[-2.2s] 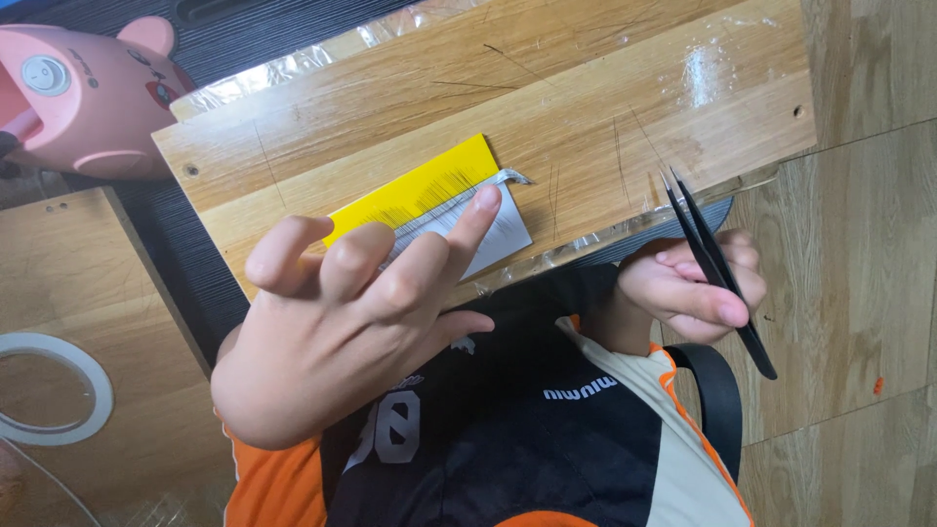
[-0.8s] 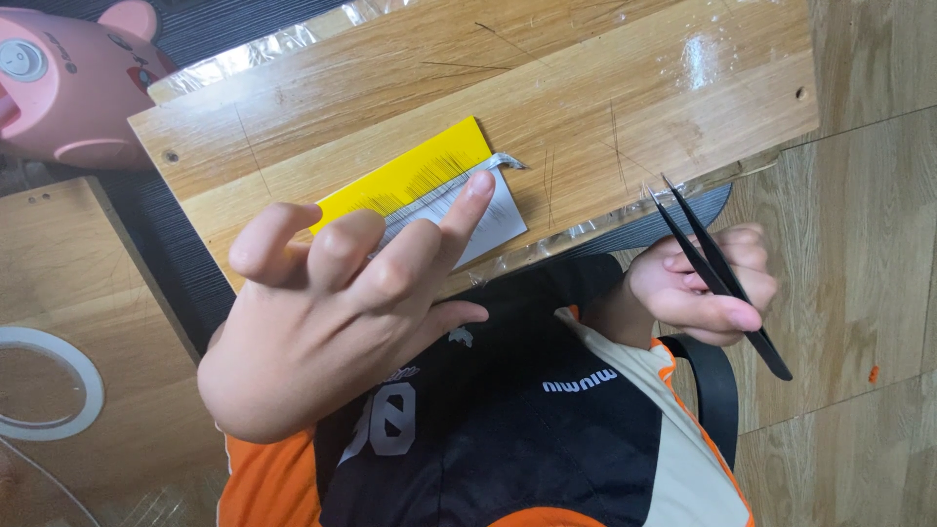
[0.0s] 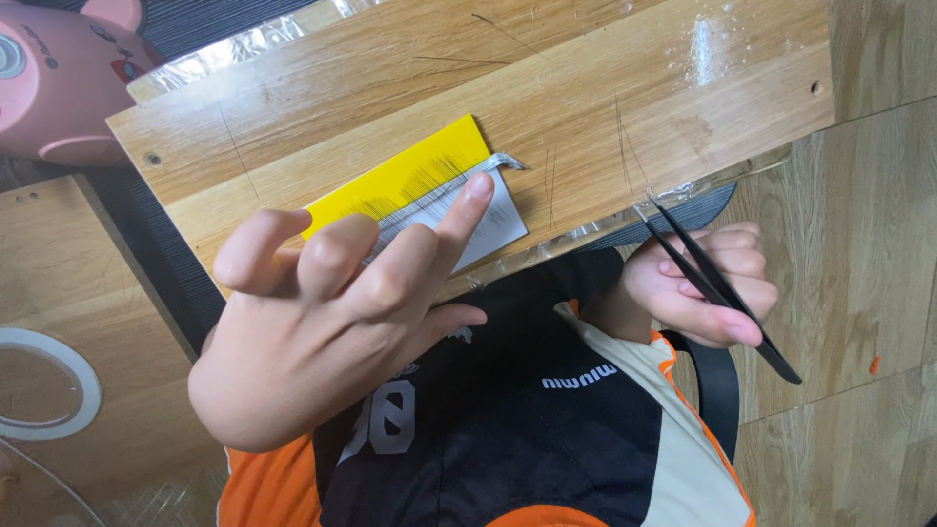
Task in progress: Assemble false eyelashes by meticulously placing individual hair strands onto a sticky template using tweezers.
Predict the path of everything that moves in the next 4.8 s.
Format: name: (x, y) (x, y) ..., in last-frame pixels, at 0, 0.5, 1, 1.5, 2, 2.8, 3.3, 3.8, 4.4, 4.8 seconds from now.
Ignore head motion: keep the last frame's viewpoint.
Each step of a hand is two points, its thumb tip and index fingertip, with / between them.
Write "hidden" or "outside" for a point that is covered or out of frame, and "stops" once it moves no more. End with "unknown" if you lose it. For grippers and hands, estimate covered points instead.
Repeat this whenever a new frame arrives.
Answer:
black tweezers: (723, 293) (728, 288) (718, 288) (729, 298) (722, 306) (738, 295) (733, 298) (731, 303) (740, 304) (775, 298)
left hand: (492, 291)/(484, 191) (488, 291)/(484, 192) (492, 291)/(485, 187) (492, 298)/(483, 187) (489, 298)/(486, 185) (493, 297)/(492, 191) (492, 292)/(491, 189) (496, 293)/(494, 191) (496, 291)/(501, 183) (502, 292)/(502, 183)
right hand: (754, 342)/(701, 283) (765, 336)/(706, 283) (748, 332)/(695, 282) (764, 345)/(706, 291) (757, 354)/(702, 298) (773, 351)/(716, 293) (769, 355)/(711, 293) (767, 353)/(713, 299) (790, 355)/(715, 308) (822, 377)/(727, 325)

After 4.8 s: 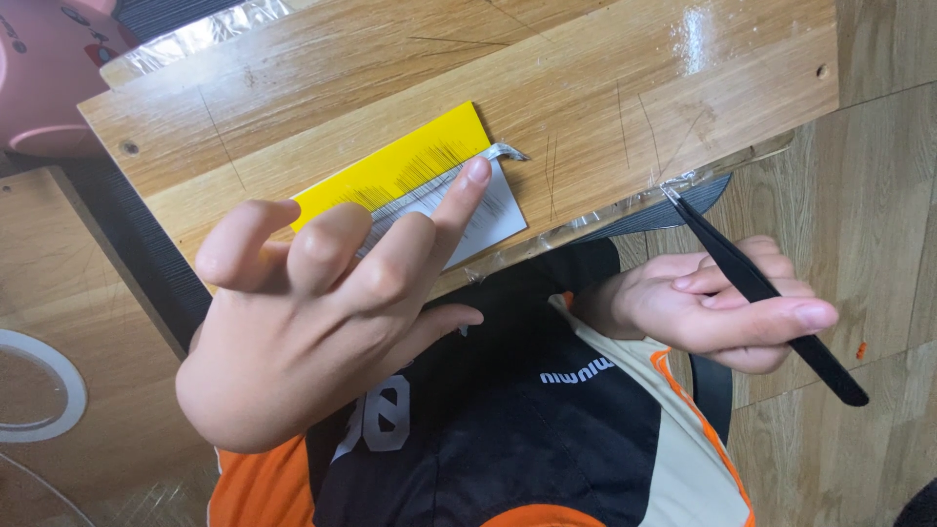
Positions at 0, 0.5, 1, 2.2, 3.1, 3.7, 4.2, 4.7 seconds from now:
black tweezers: (761, 293) (769, 301) (773, 303) (777, 295) (775, 328) (833, 314) (770, 189) (801, 317)
left hand: (489, 289)/(485, 178) (493, 294)/(485, 174) (486, 287)/(483, 168) (466, 273)/(480, 182) (472, 292)/(481, 176) (458, 350)/(470, 245) (460, 363)/(463, 261) (456, 397)/(495, 343)
right hand: (807, 373)/(713, 320) (823, 359)/(711, 319) (845, 334)/(703, 318) (846, 288)/(719, 315) (844, 336)/(707, 346) (894, 275)/(696, 295) (790, 124)/(693, 222) (860, 285)/(676, 313)

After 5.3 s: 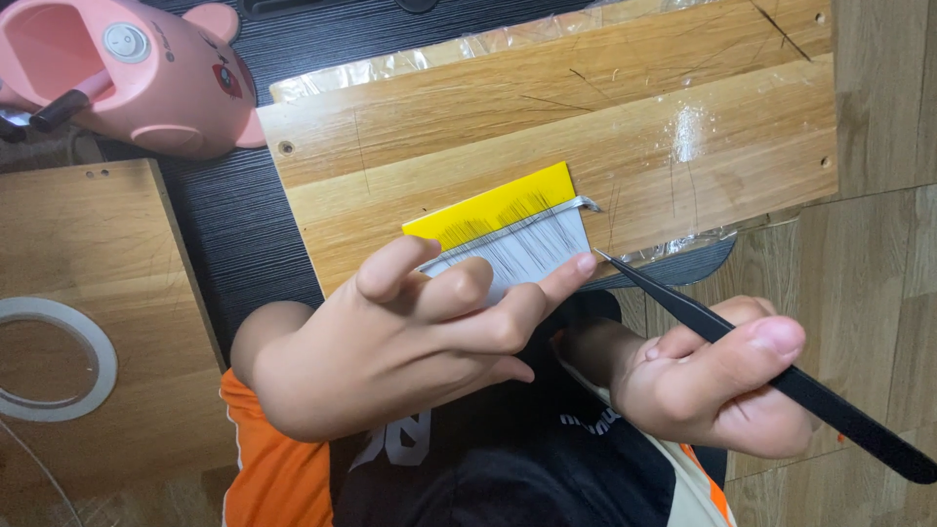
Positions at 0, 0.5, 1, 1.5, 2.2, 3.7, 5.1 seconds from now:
black tweezers: (754, 357) (754, 354) (751, 366) (750, 360) (747, 358) (733, 338) (742, 336)
left hand: (531, 364)/(570, 284) (522, 354)/(562, 258) (518, 349)/(558, 249) (522, 348)/(559, 251) (517, 347)/(559, 249) (527, 331)/(533, 286) (516, 333)/(542, 230)
right hand: (804, 334)/(676, 371) (791, 318)/(662, 347) (786, 330)/(659, 355) (773, 318)/(680, 354) (766, 328)/(675, 352) (760, 333)/(683, 352) (804, 347)/(727, 357)

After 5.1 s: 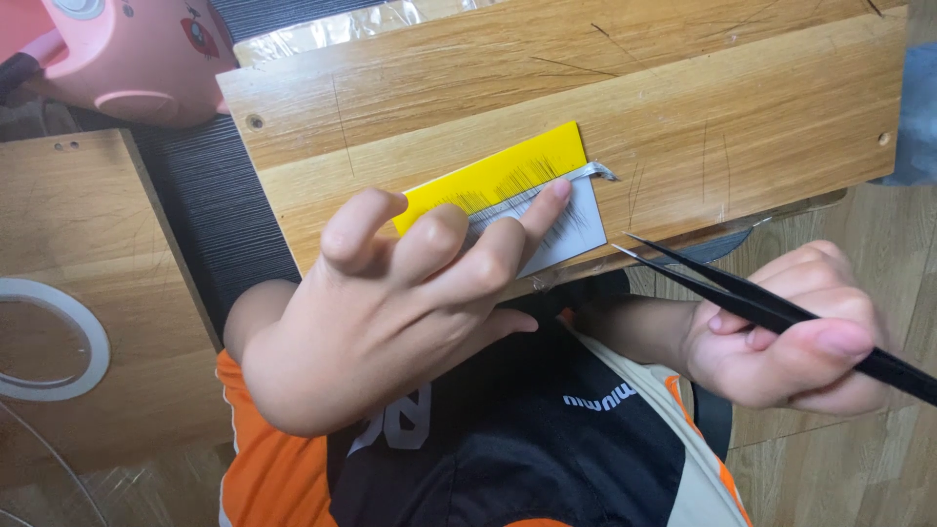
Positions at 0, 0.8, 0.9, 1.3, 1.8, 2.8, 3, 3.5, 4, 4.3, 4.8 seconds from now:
black tweezers: (780, 316) (787, 320) (786, 325) (757, 309) (745, 309) (761, 305) (771, 306) (752, 320) (761, 326) (766, 314) (776, 311)
left hand: (524, 307)/(557, 194) (535, 307)/(565, 190) (536, 307)/(566, 189) (537, 298)/(570, 190) (540, 299)/(568, 188) (543, 294)/(570, 181) (542, 295)/(570, 179) (549, 293)/(570, 180) (546, 293)/(570, 177) (538, 294)/(568, 177) (537, 292)/(569, 175)
right hand: (858, 332)/(758, 337) (820, 386)/(758, 320) (821, 386)/(754, 322) (792, 351)/(727, 307) (778, 346)/(714, 307) (798, 356)/(731, 305) (806, 359)/(737, 308) (779, 375)/(727, 309) (782, 368)/(730, 313) (794, 370)/(737, 314) (807, 363)/(743, 312)

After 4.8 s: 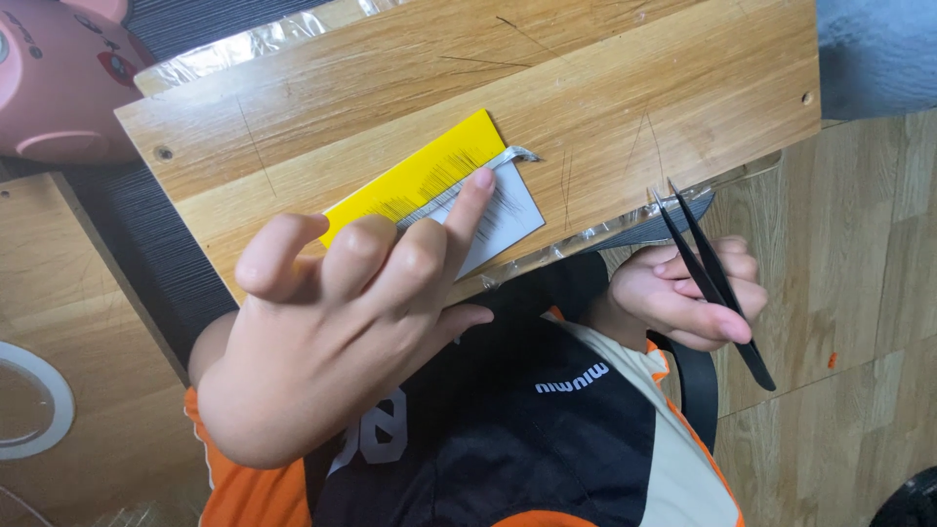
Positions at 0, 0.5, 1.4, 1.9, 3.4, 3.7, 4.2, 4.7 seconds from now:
black tweezers: (714, 285) (710, 291) (723, 302) (755, 287) (801, 288) (804, 287) (875, 319) (826, 262)
right hand: (746, 333)/(686, 289) (743, 339)/(683, 291) (756, 354)/(693, 309) (796, 341)/(723, 298) (820, 333)/(784, 267) (823, 330)/(788, 269) (911, 376)/outside (801, 273)/(804, 231)

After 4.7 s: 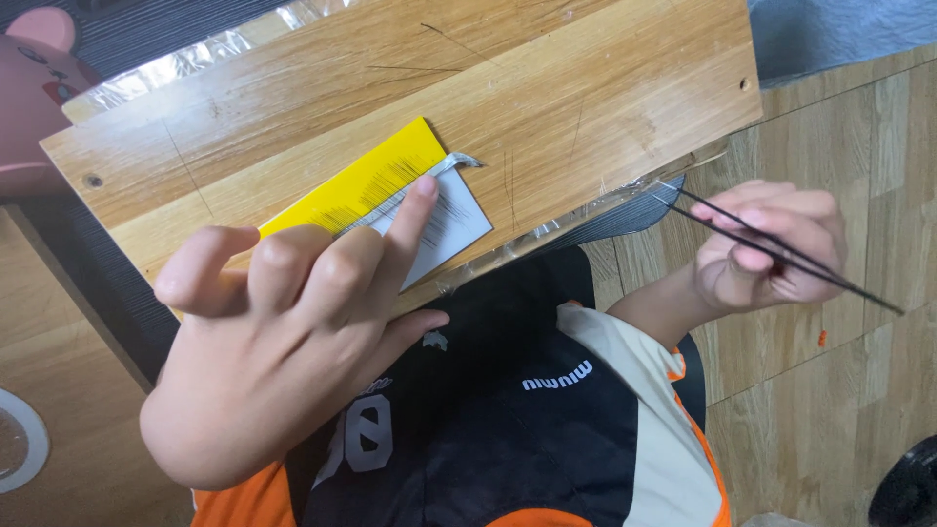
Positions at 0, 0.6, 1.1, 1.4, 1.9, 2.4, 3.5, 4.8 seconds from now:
black tweezers: (779, 247) (787, 217) (792, 197) (793, 203) (811, 248) (676, 200) (650, 138) (641, 283)
left hand: (444, 304)/(424, 184) (436, 302)/(424, 187) (440, 302)/(425, 187) (441, 303)/(425, 189) (435, 312)/(428, 198) (440, 310)/(420, 191) (433, 317)/(433, 204) (416, 258)/(476, 213)
right hand: (755, 260)/(759, 218) (756, 225)/(748, 192) (764, 197)/(737, 194) (788, 205)/(744, 215) (836, 255)/(785, 246) (605, 161)/(616, 114) (574, 98)/(591, 76) (614, 247)/(593, 250)

